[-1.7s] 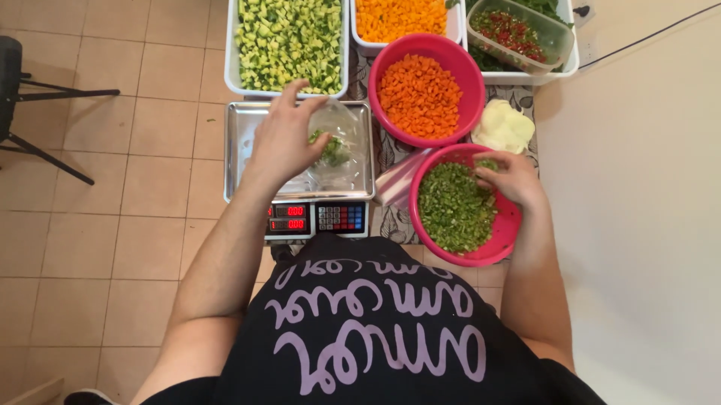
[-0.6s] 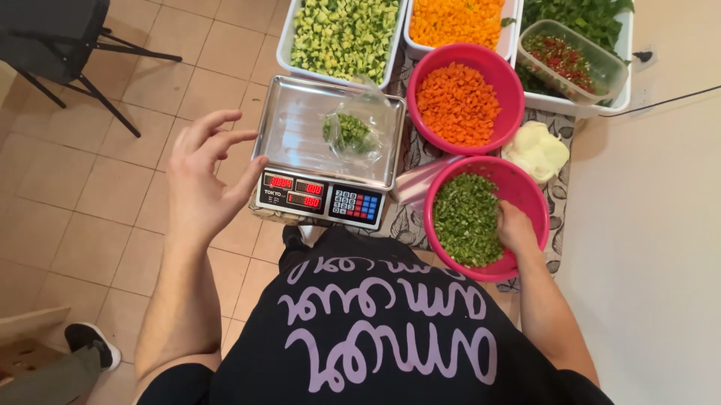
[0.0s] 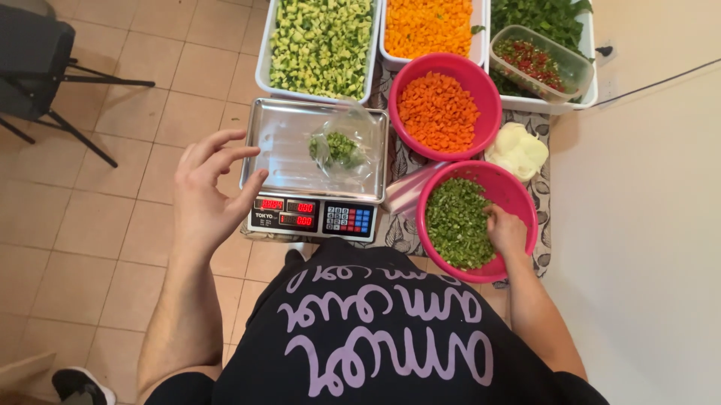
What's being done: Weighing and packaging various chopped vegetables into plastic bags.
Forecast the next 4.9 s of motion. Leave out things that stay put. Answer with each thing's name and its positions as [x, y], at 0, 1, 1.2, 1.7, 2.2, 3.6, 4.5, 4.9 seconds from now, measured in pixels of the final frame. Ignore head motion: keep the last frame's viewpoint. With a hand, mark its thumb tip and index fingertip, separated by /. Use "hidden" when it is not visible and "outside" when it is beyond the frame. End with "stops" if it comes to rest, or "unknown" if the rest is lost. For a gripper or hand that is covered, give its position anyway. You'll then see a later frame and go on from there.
clear plastic bag: [341, 147] [348, 136] [365, 122] [358, 115] [366, 126] [330, 141] [341, 139] [336, 138]
handful of diced carrots: hidden hidden hidden [430, 122] [458, 100] [341, 142] [338, 146] [334, 144]
left hand: [265, 167]/[260, 150] [322, 138]/[342, 110] [322, 120]/[356, 80] [328, 125]/[347, 88] [348, 124]/[369, 76] [318, 119]/[334, 72] [202, 138]/[201, 119] [217, 161]/[210, 137]
right hand: [490, 218]/[486, 212] [407, 142]/[428, 106] [402, 142]/[426, 102] [423, 131]/[427, 109] [442, 111]/[449, 91] [326, 129]/[335, 119] [336, 117]/[357, 116] [369, 94]/[366, 87]

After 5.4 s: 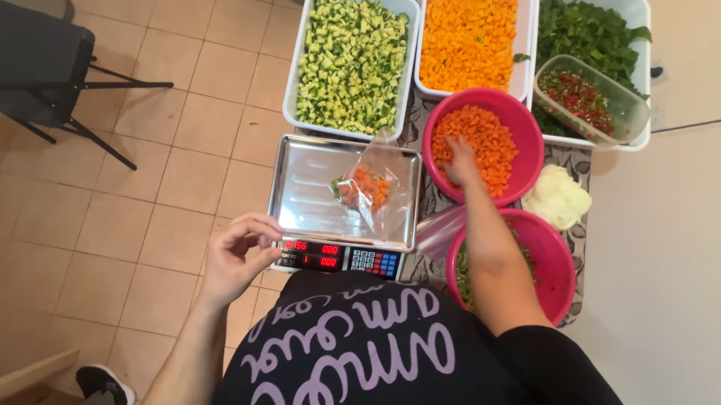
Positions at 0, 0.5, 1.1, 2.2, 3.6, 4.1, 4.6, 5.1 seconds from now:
handful of diced carrots: hidden [476, 154] [382, 163] hidden hidden hidden hidden hidden
bunch of white onion slices: hidden hidden hidden hidden [544, 166] [510, 145] [380, 157] [381, 158]
left hand: [287, 249]/[281, 235] [299, 231]/[296, 225] [354, 167]/[359, 168] [325, 212]/[341, 199] [312, 209]/[315, 189] [362, 190]/[371, 170] [377, 165]/[378, 146] [371, 168]/[370, 152]
right hand: [439, 163]/[446, 134] [470, 155]/[466, 147] [388, 166]/[375, 158] [496, 175]/[495, 167] [547, 175]/[545, 168] [516, 158]/[521, 140] [382, 167]/[383, 153] [397, 163]/[390, 153]

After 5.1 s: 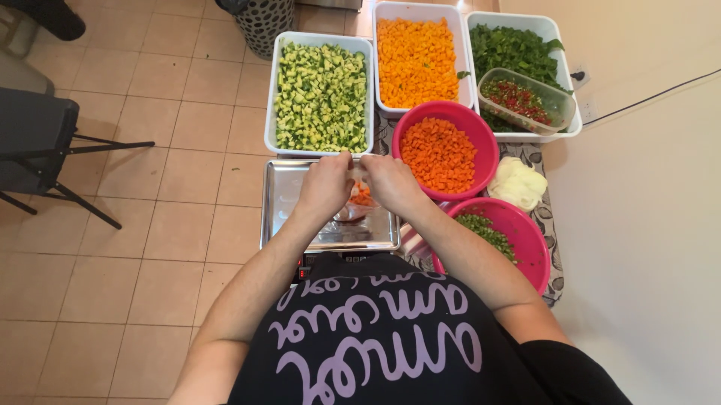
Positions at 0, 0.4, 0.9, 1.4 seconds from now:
bunch of white onion slices: [357, 174] [360, 177] [355, 195] [355, 195]
left hand: [350, 184]/[347, 170] [349, 176]/[349, 167] [322, 186]/[345, 168] [333, 202]/[340, 167]
right hand: [373, 178]/[366, 170] [375, 170]/[374, 173] [445, 162]/[444, 155] [495, 189]/[490, 182]

